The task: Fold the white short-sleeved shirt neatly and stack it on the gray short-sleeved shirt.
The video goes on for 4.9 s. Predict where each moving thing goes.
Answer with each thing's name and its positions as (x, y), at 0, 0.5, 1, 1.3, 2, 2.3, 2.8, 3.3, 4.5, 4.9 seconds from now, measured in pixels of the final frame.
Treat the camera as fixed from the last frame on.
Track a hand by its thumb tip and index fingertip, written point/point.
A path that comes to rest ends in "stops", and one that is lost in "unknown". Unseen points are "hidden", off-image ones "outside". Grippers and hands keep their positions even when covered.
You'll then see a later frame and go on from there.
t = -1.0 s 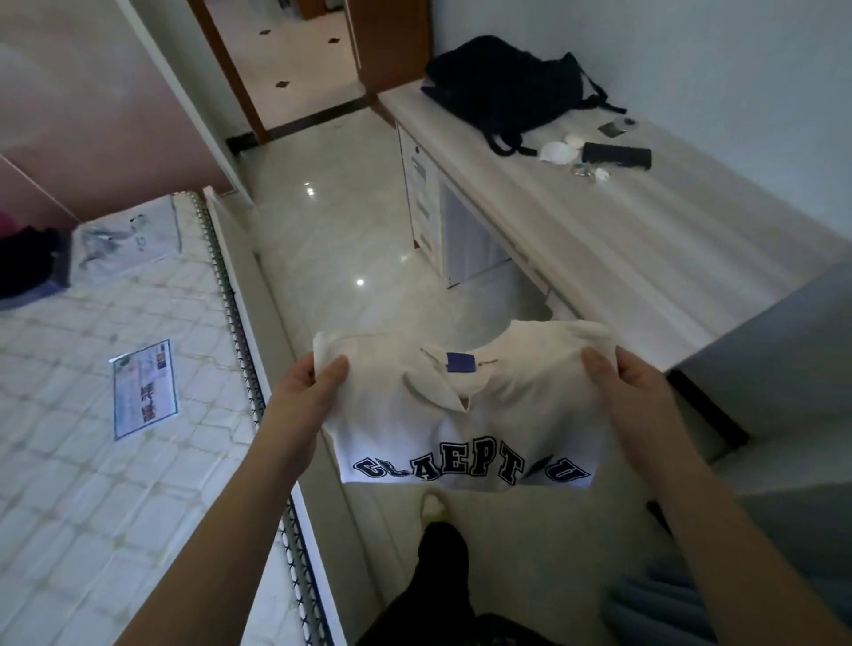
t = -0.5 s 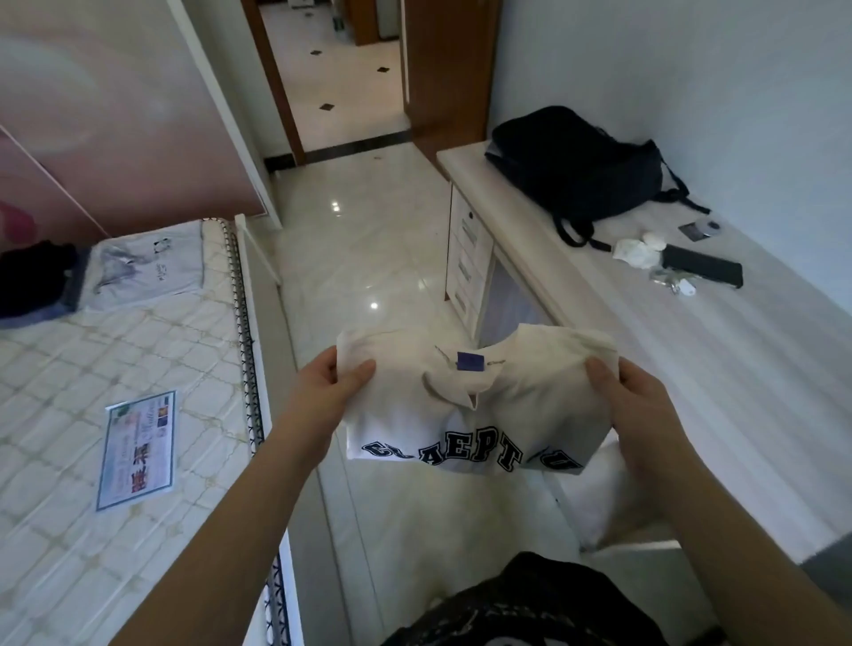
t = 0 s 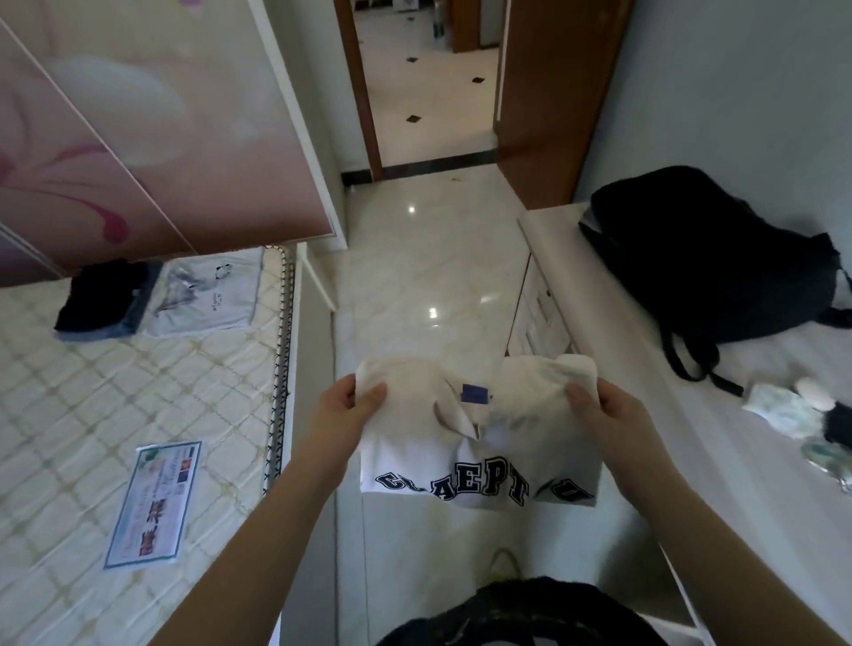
white T-shirt with black lettering: (478, 441) (395, 281) (348, 193) (340, 164) (272, 159) (248, 167) (232, 179) (214, 201) (197, 267) (211, 287)
left hand: (382, 386)/(386, 379) (311, 263)/(313, 261) (276, 180)/(280, 179) (276, 155)/(276, 157) (213, 168)/(212, 171) (192, 176)/(192, 180) (191, 193)/(186, 200) (183, 220)/(178, 225) (155, 299)/(149, 293) (148, 311)/(155, 326)
right hand: (573, 384)/(559, 388) (463, 223)/(453, 224) (404, 144)/(398, 147) (382, 122)/(377, 126) (288, 111)/(284, 115) (258, 123)/(255, 126) (231, 144)/(230, 148) (207, 168)/(206, 174) (185, 235)/(177, 235) (177, 253)/(180, 256)

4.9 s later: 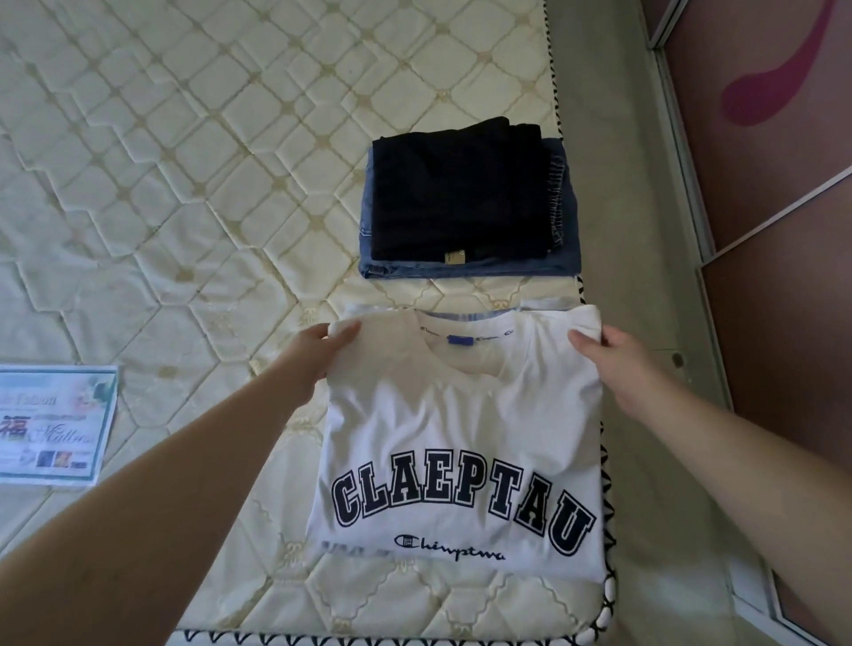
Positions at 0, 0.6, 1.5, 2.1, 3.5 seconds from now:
left hand: (359, 322)/(350, 330) (349, 299)/(347, 279) (320, 515)/(314, 538) (404, 499)/(398, 456) (404, 363)/(388, 321)
right hand: (567, 333)/(564, 337) (564, 308)/(563, 310) (588, 519)/(609, 557) (527, 492)/(537, 454) (515, 353)/(538, 308)

